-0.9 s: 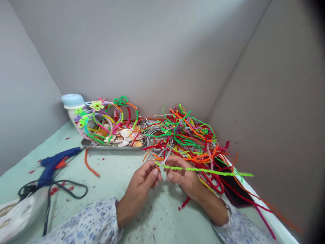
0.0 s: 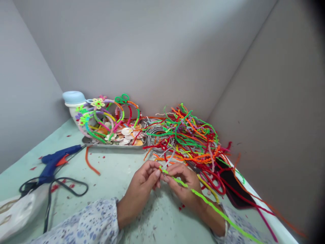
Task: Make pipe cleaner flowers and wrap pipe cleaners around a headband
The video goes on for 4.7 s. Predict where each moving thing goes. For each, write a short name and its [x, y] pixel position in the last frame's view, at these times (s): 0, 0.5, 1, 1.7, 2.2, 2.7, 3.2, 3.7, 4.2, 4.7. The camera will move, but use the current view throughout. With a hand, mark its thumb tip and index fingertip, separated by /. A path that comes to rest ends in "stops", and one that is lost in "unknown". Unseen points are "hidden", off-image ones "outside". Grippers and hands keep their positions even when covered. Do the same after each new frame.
lime green pipe cleaner: [201, 197] [193, 201] [188, 208] [191, 209] [194, 209] [204, 205] [210, 199] [230, 171] [227, 188] [232, 180]
thin silver-grey headband: [169, 161] [169, 161] [169, 162] [168, 162] [169, 164] [164, 160] [160, 157] stops
left hand: [162, 170]/[163, 169] [162, 171]/[161, 169] [162, 171]/[162, 172] [162, 171]/[162, 172] [160, 171]/[162, 173] [159, 173]/[164, 176] [159, 173]/[164, 174] [161, 175]/[167, 177] [164, 170]/[161, 180] [166, 171]/[162, 182]
right hand: [166, 178]/[169, 177] [167, 180]/[168, 179] [166, 183]/[166, 180] [166, 183]/[166, 181] [165, 184]/[166, 182] [166, 182]/[168, 180] [169, 176]/[168, 174] [168, 172]/[169, 174] [168, 176]/[167, 175] [168, 175]/[168, 175]

